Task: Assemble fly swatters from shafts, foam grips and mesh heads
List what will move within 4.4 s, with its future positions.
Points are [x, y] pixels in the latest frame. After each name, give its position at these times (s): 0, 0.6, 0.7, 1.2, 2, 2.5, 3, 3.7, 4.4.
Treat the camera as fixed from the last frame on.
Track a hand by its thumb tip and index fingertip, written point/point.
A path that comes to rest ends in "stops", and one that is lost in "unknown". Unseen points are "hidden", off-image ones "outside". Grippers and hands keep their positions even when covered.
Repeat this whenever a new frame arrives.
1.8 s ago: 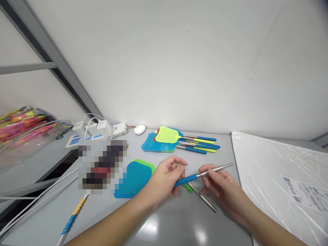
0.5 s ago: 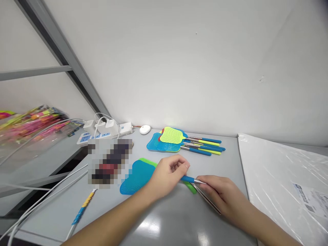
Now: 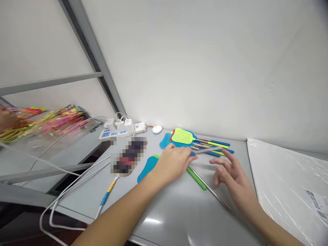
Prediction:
telescopic metal shaft with blue grip: [197, 152] [171, 136] [172, 137] [171, 135] [198, 169] [192, 164] [195, 166] [199, 170] [198, 167]
blue mesh swatter head: [148, 169] [162, 176] [164, 175] [168, 170] [235, 152] [237, 153] [238, 154] [243, 157] [241, 157]
left hand: [194, 158]/[189, 156] [171, 140]/[174, 137] [172, 140]/[174, 138] [170, 138]/[173, 138] [200, 171]/[196, 173] [197, 166]/[192, 169] [198, 168]/[193, 172] [201, 173]/[198, 173] [199, 170]/[196, 171]
right hand: [219, 167]/[219, 153] [161, 185]/[166, 168] [165, 183]/[169, 167] [168, 173]/[169, 158] [230, 158]/[232, 162] [230, 158]/[221, 167] [229, 160]/[220, 166] [230, 164]/[226, 177] [229, 164]/[225, 177]

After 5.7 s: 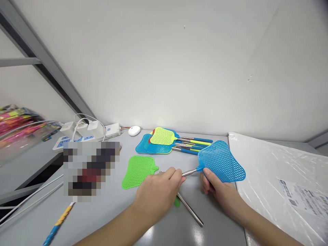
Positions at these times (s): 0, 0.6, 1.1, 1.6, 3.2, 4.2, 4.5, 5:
telescopic metal shaft with blue grip: [177, 177] [189, 185] [187, 160] [206, 179] [225, 179] [215, 175] [218, 174] [207, 156]
blue mesh swatter head: [220, 162] [236, 173] [266, 153] [305, 183] outside outside outside [321, 153]
left hand: [181, 178]/[177, 180] [175, 193]/[190, 181] [166, 166]/[168, 168] [184, 181]/[182, 182] [170, 165]/[159, 170] [176, 168]/[164, 175] [161, 157]/[152, 166] [149, 148]/[142, 158]
right hand: [205, 169]/[208, 191] [203, 170]/[210, 189] [231, 146]/[239, 163] [202, 171]/[212, 191] unknown

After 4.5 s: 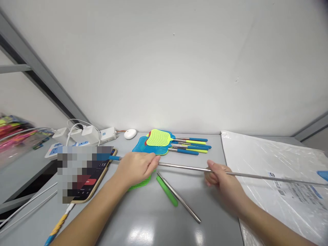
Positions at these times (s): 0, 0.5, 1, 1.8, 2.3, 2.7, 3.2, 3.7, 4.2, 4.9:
telescopic metal shaft with blue grip: [211, 171] [201, 154] [214, 171] [214, 168] [213, 175] [214, 173] [221, 172] [235, 173] [222, 154] [224, 165]
blue mesh swatter head: [324, 176] [297, 145] [304, 152] [317, 165] [322, 170] outside outside outside outside [327, 152]
left hand: [157, 158]/[148, 167] [145, 149]/[138, 160] [174, 169]/[163, 172] [159, 164]/[159, 164] [134, 174]/[137, 168] unknown
right hand: [208, 160]/[220, 179] [233, 144]/[244, 162] [208, 161]/[222, 180] [208, 160]/[216, 178] [206, 167]/[219, 190] [208, 166]/[221, 187] [206, 163]/[217, 183] [202, 168]/[210, 190] [224, 146]/[235, 164] [215, 156]/[223, 171]

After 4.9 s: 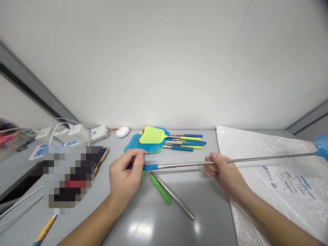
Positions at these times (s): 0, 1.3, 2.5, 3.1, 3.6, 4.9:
telescopic metal shaft with blue grip: [218, 162] [177, 147] [186, 158] [188, 165] [176, 160] [165, 159]
blue mesh swatter head: [323, 147] [284, 148] [267, 155] [259, 162] [249, 162] [221, 158]
right hand: [209, 153]/[217, 168] [257, 137]/[244, 133] [219, 146]/[210, 150] [211, 150]/[196, 159] [220, 150]/[207, 150] [216, 155]/[218, 176]

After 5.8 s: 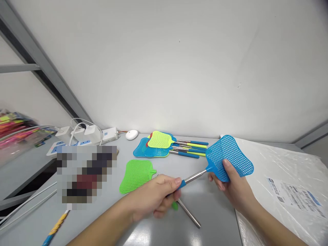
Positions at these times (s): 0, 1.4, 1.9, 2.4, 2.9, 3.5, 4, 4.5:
telescopic metal shaft with blue grip: [186, 182] [189, 147] [194, 147] stops
blue mesh swatter head: [229, 158] [164, 144] [166, 143] stops
green foam grip: [174, 205] [174, 205] [172, 191] [170, 195] [189, 195] [178, 184] [176, 183] [177, 179]
silver metal shaft: [184, 208] [184, 208] [187, 201] [200, 165] [213, 163] [212, 167] [211, 168] [213, 171]
left hand: [182, 176]/[175, 196] [188, 219]/[182, 197] [190, 205]/[182, 182] [181, 218]/[173, 191] [189, 214]/[194, 215] [183, 206]/[174, 208] [177, 187]/[175, 190] [180, 182]/[180, 184]
right hand: [222, 160]/[219, 177] [182, 145]/[180, 144] [188, 211]/[186, 202] [203, 183]/[207, 185] [205, 166]/[205, 169] [204, 167]/[199, 169] [206, 164]/[199, 171] [211, 165]/[203, 170]

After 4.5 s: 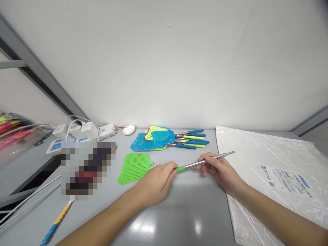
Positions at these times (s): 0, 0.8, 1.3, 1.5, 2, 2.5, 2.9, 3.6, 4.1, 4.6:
green mesh swatter head: [134, 167] [134, 167] [134, 167] [134, 167] [134, 167] [134, 167] [134, 167] [175, 183] [168, 190] [170, 184]
green foam grip: [174, 171] [175, 169] [168, 171] [168, 174] [175, 179] [182, 183] [233, 183] [234, 157] [232, 157] [229, 162]
silver metal shaft: [208, 161] [195, 162] [186, 172] [186, 175] [190, 180] [191, 177] [211, 172] [213, 163] [212, 165] [208, 167]
left hand: [176, 173]/[177, 175] [179, 171]/[179, 171] [164, 154]/[172, 160] [159, 154]/[173, 162] [170, 161]/[181, 170] [187, 187]/[190, 175] [175, 180]/[178, 179] [184, 195]/[182, 173] [183, 177]/[167, 171] [178, 169]/[163, 168]
right hand: [206, 156]/[199, 161] [211, 153]/[205, 158] [196, 174]/[191, 176] [195, 178]/[189, 179] [194, 183]/[189, 184] [198, 177]/[191, 177] [202, 169]/[196, 166] [208, 152]/[210, 164] [206, 154]/[212, 165] [203, 159]/[208, 167]

